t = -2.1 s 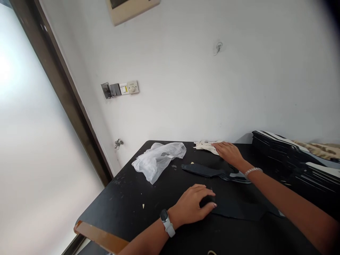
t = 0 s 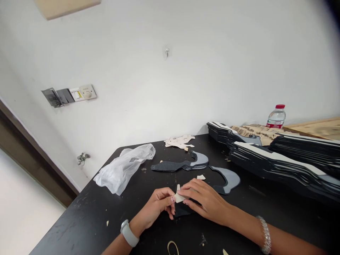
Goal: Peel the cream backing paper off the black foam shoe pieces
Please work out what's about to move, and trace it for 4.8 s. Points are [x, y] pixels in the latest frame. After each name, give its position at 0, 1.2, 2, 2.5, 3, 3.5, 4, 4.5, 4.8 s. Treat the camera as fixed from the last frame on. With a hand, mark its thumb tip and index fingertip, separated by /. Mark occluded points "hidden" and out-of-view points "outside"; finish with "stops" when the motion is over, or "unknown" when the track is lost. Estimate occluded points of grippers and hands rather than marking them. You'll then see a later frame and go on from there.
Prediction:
cream adhesive strip: [182, 194] [185, 188] [180, 191] [183, 175] [189, 169] [195, 164] [187, 173] [195, 181] [191, 195]
small backing paper scrap: hidden [168, 189] [183, 211] stops
rolled backing paper piece: hidden hidden hidden [170, 181] [170, 179] [158, 238] [182, 254] stops
left hand: [176, 197]/[175, 203] [167, 185]/[164, 192] [178, 194]/[176, 204] [167, 185]/[163, 196] [161, 182]/[159, 192] [164, 209]/[158, 233] [169, 184]/[169, 182] [172, 188]/[171, 193] [177, 196]/[175, 202]
right hand: [186, 201]/[179, 194] [201, 168]/[199, 175] [188, 181]/[189, 191] [202, 164]/[201, 169] [213, 156]/[213, 160] [211, 158]/[212, 161] [204, 164]/[205, 166] [217, 156]/[208, 160] [194, 198]/[191, 196]

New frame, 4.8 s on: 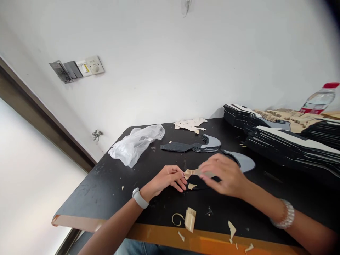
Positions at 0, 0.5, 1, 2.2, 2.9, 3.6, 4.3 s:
cream adhesive strip: [202, 173] [214, 167] [215, 169] [197, 173] [197, 162] [203, 163] [201, 163]
left hand: [187, 173]/[184, 178] [191, 177]/[187, 181] [193, 177]/[188, 183] [188, 175]/[188, 173] [187, 172]/[184, 173] [190, 181]/[190, 183] [190, 183]/[189, 186]
right hand: [204, 176]/[202, 174] [195, 183]/[190, 181] [196, 181]/[194, 181] [218, 159]/[219, 165] [200, 178]/[203, 182] [195, 177]/[192, 177] [198, 178]/[196, 178]

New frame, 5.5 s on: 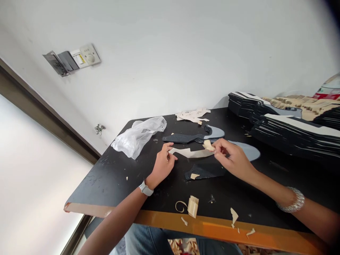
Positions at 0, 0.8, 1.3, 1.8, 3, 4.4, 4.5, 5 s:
cream adhesive strip: [191, 153] [214, 153] [212, 153] [209, 157] [188, 154] [183, 153] [185, 151] [192, 151]
long backing paper piece: [209, 145] [204, 191] stops
left hand: [172, 155]/[174, 145] [191, 167]/[194, 167] [188, 168]/[190, 170] [178, 161]/[178, 164] [177, 149]/[175, 156] [187, 157]/[189, 162] [189, 159]/[191, 163] [195, 169]/[198, 166]
right hand: [213, 153]/[218, 158] [199, 164]/[196, 165] [198, 168]/[196, 168] [200, 168]/[199, 170] [205, 163]/[204, 154] [197, 176]/[192, 175] [197, 175]/[194, 175] [201, 166]/[199, 169]

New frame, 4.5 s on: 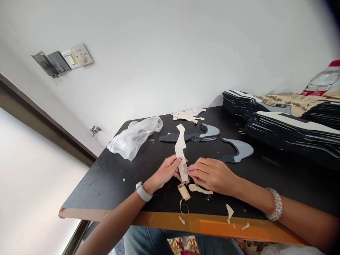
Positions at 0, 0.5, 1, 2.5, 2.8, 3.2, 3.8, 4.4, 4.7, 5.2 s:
cream adhesive strip: [181, 150] [187, 150] [183, 153] [179, 148] [185, 148] [184, 155] [189, 155] [171, 150] [169, 150] [167, 149]
long backing paper piece: [200, 189] [200, 189] [200, 189] [200, 189] [200, 189] [200, 189] [200, 189] [200, 189] [199, 190] [243, 224]
left hand: [185, 158]/[187, 162] [191, 168]/[194, 165] [193, 169]/[191, 172] [185, 167]/[187, 158] [189, 171]/[193, 164] [191, 173]/[195, 176] [192, 176]/[198, 172] [184, 166]/[182, 156] [184, 158]/[178, 153] [183, 159]/[177, 151]
right hand: [193, 173]/[190, 174] [197, 165]/[195, 167] [194, 167]/[191, 165] [204, 157]/[211, 169] [194, 165]/[189, 162] [193, 166]/[191, 166] [196, 163]/[196, 164] [198, 155]/[196, 164] [197, 164]/[188, 166] [195, 159]/[197, 169]

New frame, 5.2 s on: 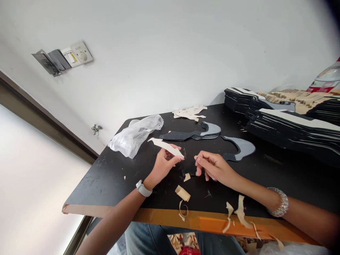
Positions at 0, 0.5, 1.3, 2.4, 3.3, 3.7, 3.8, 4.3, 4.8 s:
cream adhesive strip: [167, 147] [160, 151] [164, 154] [199, 187] [299, 191] [210, 174] [205, 178] [213, 195] [205, 189]
black foam shoe piece with grey toe: [226, 157] [226, 157] [226, 157] [226, 158] [214, 170] [196, 175] [192, 176] [204, 168] [207, 166]
left hand: [183, 157]/[178, 149] [178, 151]/[174, 139] [184, 156]/[179, 144] [201, 195]/[208, 165] [195, 184]/[199, 159] [192, 179]/[195, 160] [192, 178]/[198, 164] [192, 180]/[199, 174] [191, 183]/[202, 177]
right hand: [196, 157]/[197, 167] [193, 173]/[199, 184] [199, 185]/[195, 197] [219, 176]/[218, 177] [276, 202]/[280, 174] [211, 173]/[207, 171] [205, 173]/[202, 173] [207, 189]/[205, 193] [200, 187]/[197, 186]

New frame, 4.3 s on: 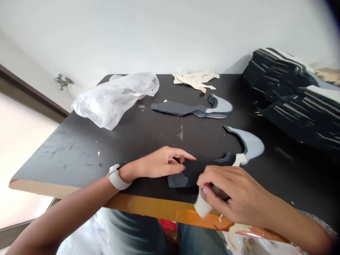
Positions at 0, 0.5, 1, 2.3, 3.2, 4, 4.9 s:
cream adhesive strip: [212, 193] [203, 184] [201, 183] [199, 183] [200, 188] [200, 188] [203, 188]
black foam shoe piece with grey toe: [214, 163] [222, 161] [224, 162] [227, 165] [242, 179] [241, 179] [250, 176]
left hand: [186, 170]/[196, 161] [184, 173]/[200, 166] [186, 173]/[198, 170] [190, 197]/[190, 179] [192, 209]/[189, 184] [188, 199]/[186, 185] [195, 189]/[196, 175]
right hand: [206, 185]/[203, 189] [196, 179]/[193, 179] [193, 178]/[188, 173] [191, 176]/[193, 175] [192, 180]/[198, 180] [192, 179]/[197, 179] [202, 182]/[208, 186]

